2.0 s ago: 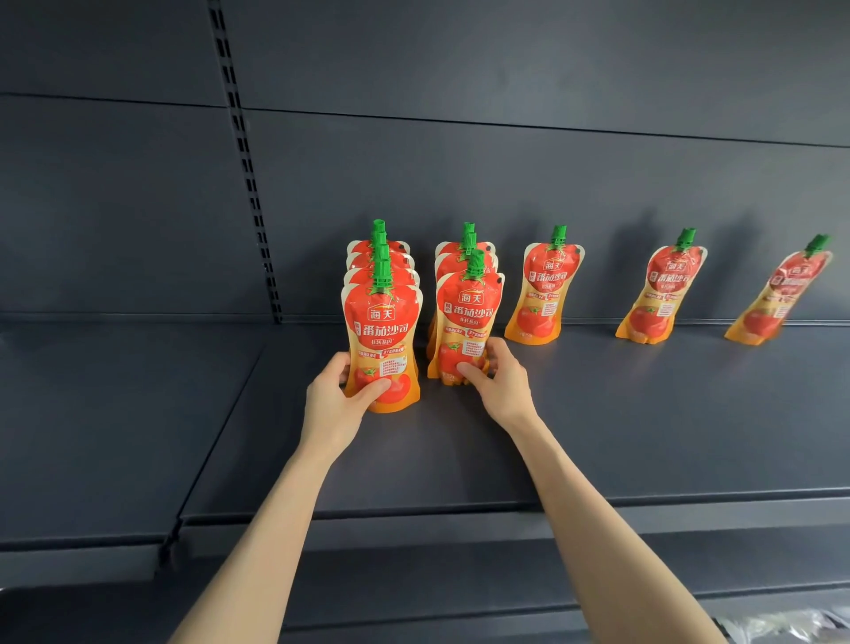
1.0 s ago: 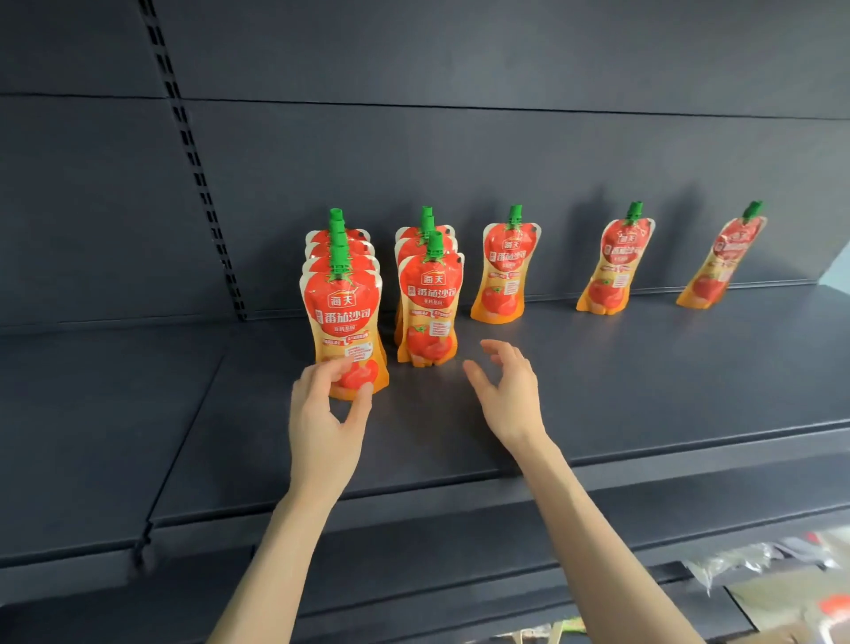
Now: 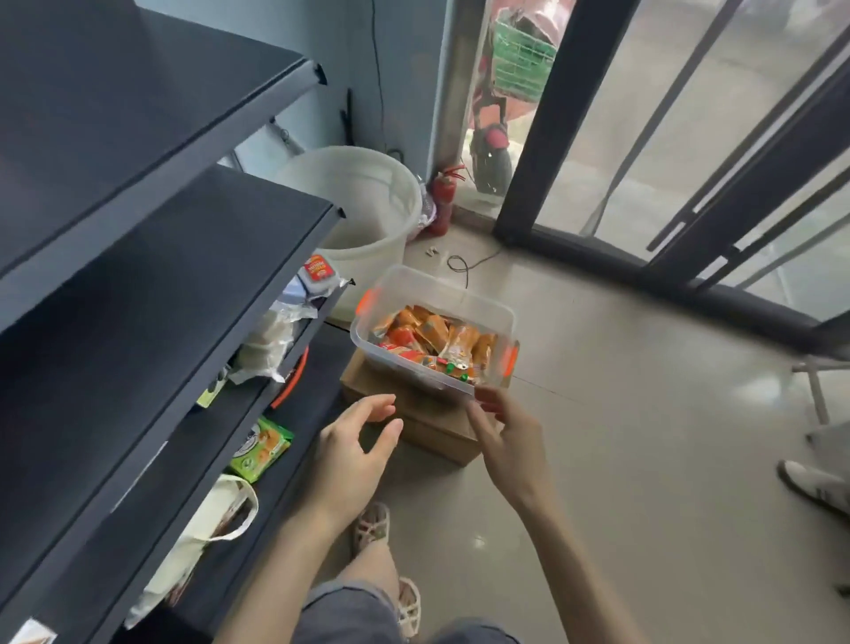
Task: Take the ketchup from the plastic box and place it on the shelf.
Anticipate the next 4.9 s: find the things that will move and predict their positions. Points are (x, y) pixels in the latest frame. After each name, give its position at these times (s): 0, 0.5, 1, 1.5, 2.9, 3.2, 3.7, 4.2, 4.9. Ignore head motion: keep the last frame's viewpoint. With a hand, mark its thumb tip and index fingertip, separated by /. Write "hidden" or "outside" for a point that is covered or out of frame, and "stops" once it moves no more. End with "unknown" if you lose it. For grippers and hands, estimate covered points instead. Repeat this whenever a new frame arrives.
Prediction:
ketchup pouch with green cap: (405, 352) (405, 352) (405, 352) (405, 352) (403, 346) (415, 337) (438, 309) (409, 371) outside
ketchup pouch with green cap: (460, 348) (460, 348) (460, 348) (461, 346) (444, 336) (457, 326) (463, 303) (435, 328) outside
left hand: (396, 423)/(398, 399) (436, 315)/(437, 306) (437, 327)/(436, 326) (457, 339)/(452, 346) (413, 343)/(387, 346) (422, 331)/(414, 332) (450, 308)/(432, 302) (426, 362)/(401, 362) outside
right hand: (466, 400)/(467, 386) (479, 303)/(478, 305) (461, 317)/(462, 323) (463, 336)/(467, 341) (443, 331)/(442, 334) (456, 315)/(451, 320) (459, 284)/(447, 294) (427, 325)/(411, 334) outside

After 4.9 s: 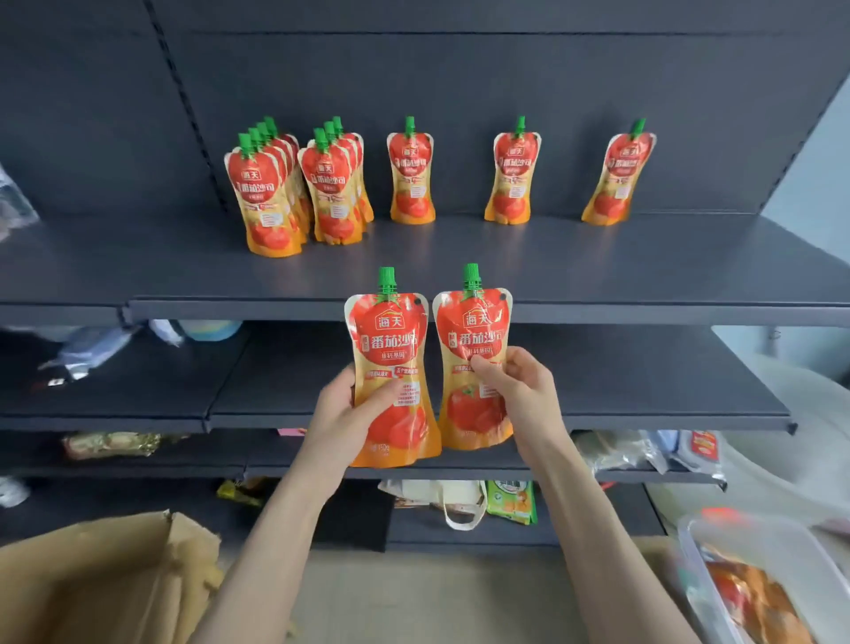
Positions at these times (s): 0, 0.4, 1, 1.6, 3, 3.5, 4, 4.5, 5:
ketchup pouch with green cap: (392, 378) (301, 280) (260, 206) (246, 210) (252, 214) (252, 214) (258, 221) stops
ketchup pouch with green cap: (473, 367) (379, 265) (330, 196) (316, 201) (323, 203) stops
left hand: (404, 378)/(399, 364) (314, 285)/(308, 273) (269, 214)/(263, 202) (255, 229)/(254, 218) (260, 236)/(254, 226) (260, 241)/(253, 229) (262, 256)/(258, 241) (464, 382)/(472, 365) (749, 643)/(760, 624)
right hand: (470, 358)/(475, 358) (380, 261)/(390, 266) (333, 200)/(343, 200) (318, 223)/(330, 208) (327, 234)/(345, 216) (327, 236)/(348, 220) (347, 242)/(357, 234) (523, 394)/(527, 383) outside

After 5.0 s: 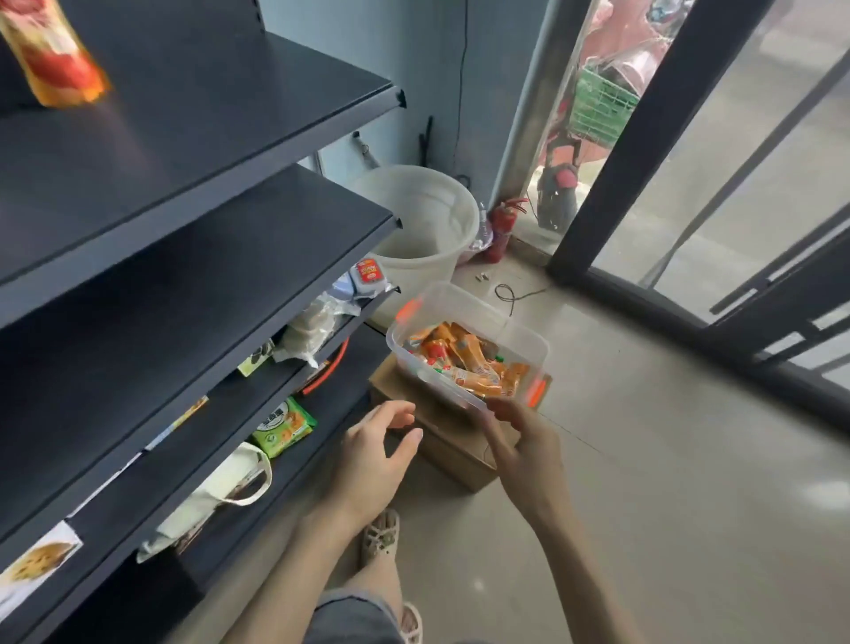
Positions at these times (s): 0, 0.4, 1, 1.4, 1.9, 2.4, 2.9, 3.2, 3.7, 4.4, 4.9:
ketchup pouch with green cap: (473, 381) (473, 381) (473, 381) (469, 381) (471, 389) (468, 352) (462, 338) (445, 366) (220, 485) outside outside
ketchup pouch with green cap: (469, 352) (469, 352) (469, 352) (469, 352) (474, 351) (490, 331) (513, 313) (500, 341) (271, 382) outside outside
left hand: (417, 430)/(416, 409) (467, 329)/(464, 318) (470, 340)/(464, 338) (467, 367)/(455, 372) (466, 368)/(459, 376) (460, 330)/(458, 333) (479, 313)/(470, 313) (476, 335)/(450, 337) (221, 452)/(204, 447) outside unknown
right hand: (479, 410)/(475, 401) (517, 329)/(514, 327) (499, 326)/(496, 330) (483, 355)/(483, 357) (472, 358)/(478, 356) (487, 330)/(485, 330) (521, 318)/(500, 308) (502, 345)/(486, 329) (278, 404)/(262, 390) outside outside

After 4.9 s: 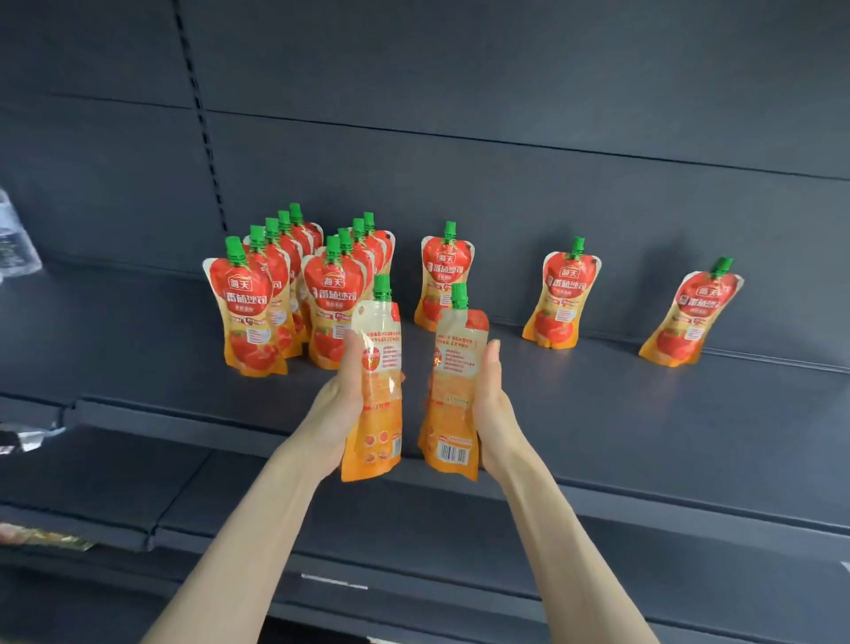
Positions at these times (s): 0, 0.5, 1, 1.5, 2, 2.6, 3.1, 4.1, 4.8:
ketchup pouch with green cap: (375, 388) (302, 334) (307, 344) (311, 328) (311, 324) (316, 321) (316, 321) (313, 322) (306, 323)
ketchup pouch with green cap: (456, 392) (406, 355) (406, 356) (412, 342) (424, 320) (435, 296) stops
left hand: (361, 334)/(400, 351) (349, 338)/(316, 302) (330, 373)/(313, 347) (330, 353)/(308, 332) (330, 352)/(309, 329) (331, 355)/(309, 329) (331, 356)/(311, 329) (319, 359)/(311, 335) (391, 480)/(401, 448)
right hand: (482, 346)/(429, 364) (387, 333)/(422, 331) (384, 385)/(419, 363) (394, 369)/(435, 348) (408, 345)/(446, 334) (422, 324)/(455, 316) (425, 324)/(456, 315) (352, 372)/(354, 368) (469, 492)/(482, 472)

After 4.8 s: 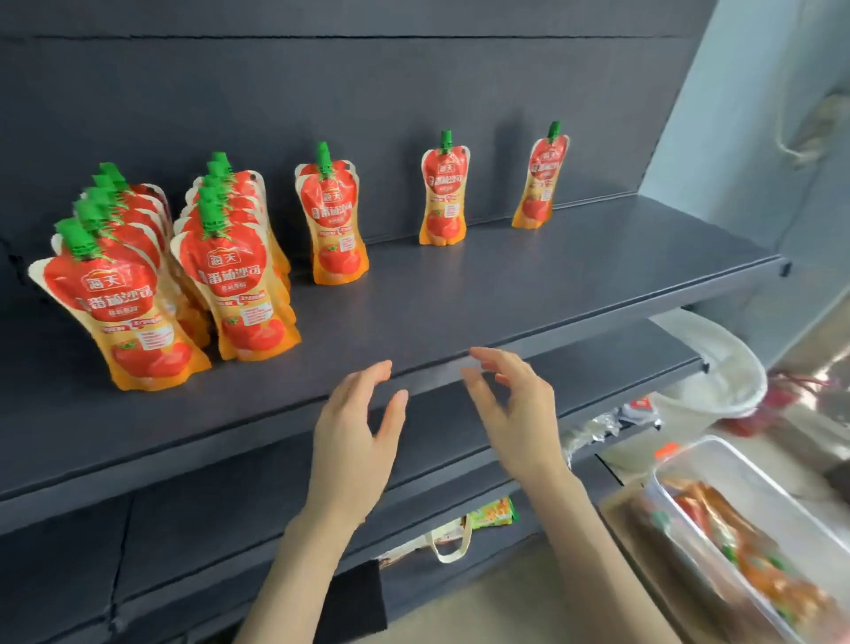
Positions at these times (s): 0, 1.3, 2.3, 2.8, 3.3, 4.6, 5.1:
ketchup pouch with green cap: hidden (814, 500) (699, 544) (727, 534) outside (591, 434) (410, 280)
ketchup pouch with green cap: hidden (815, 468) (708, 509) (749, 516) outside (565, 370) (449, 271)
left hand: (400, 394)/(394, 365) (825, 519)/(811, 504) (708, 548)/(674, 545) (738, 540)/(723, 536) outside/(839, 526) (583, 410)/(568, 391) (385, 238)/(401, 244)
right hand: (466, 370)/(466, 352) outside (719, 524)/(725, 525) (758, 532)/(756, 524) outside (608, 362)/(562, 360) (482, 225)/(437, 262)

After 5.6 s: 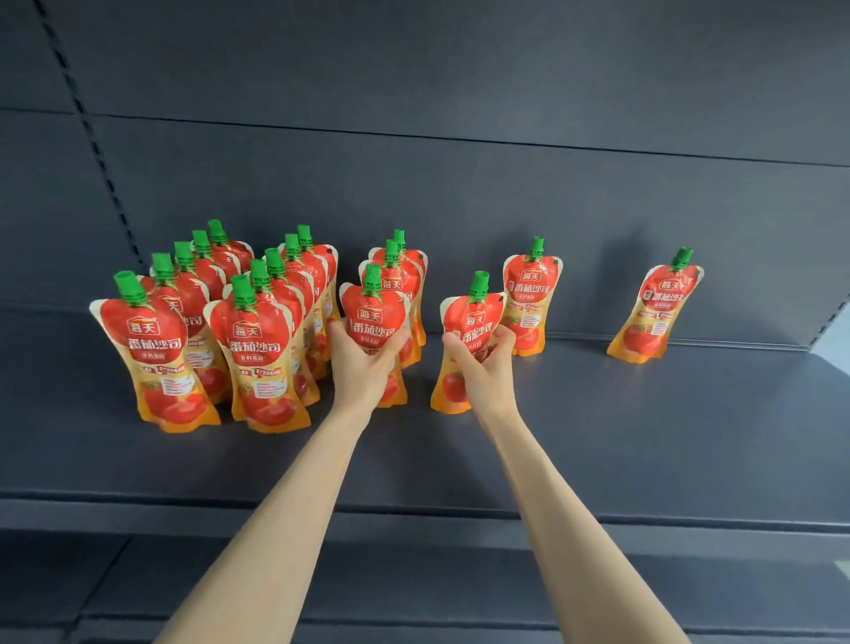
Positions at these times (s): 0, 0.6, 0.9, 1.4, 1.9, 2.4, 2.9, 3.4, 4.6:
ketchup pouch with green cap: (376, 339) (384, 331) (385, 327) stops
ketchup pouch with green cap: (467, 351) (467, 341) (470, 335) (484, 338) (571, 330) (569, 316) (542, 308) stops
ketchup pouch with green cap: (527, 303) (527, 303) (527, 303) (527, 303) (527, 303) (520, 300) (482, 299) stops
ketchup pouch with green cap: (656, 312) (656, 312) (656, 312) (656, 312) (656, 312) (656, 312) (656, 312) (656, 312) (628, 307)
left hand: (408, 326)/(362, 311) (389, 357)/(369, 333) (389, 353)/(366, 331) (392, 379)/(369, 360) (503, 355)/(481, 330) (517, 327)/(500, 311) (480, 325)/(464, 310) (481, 325)/(463, 308) (485, 333)/(458, 308)
right hand: (447, 337)/(475, 328) (440, 372)/(477, 343) (442, 365)/(482, 339) (459, 364)/(496, 345) (548, 354)/(580, 340) (551, 342)/(579, 329) (524, 334)/(551, 321) (533, 334)/(567, 318) (598, 335)/(623, 319)

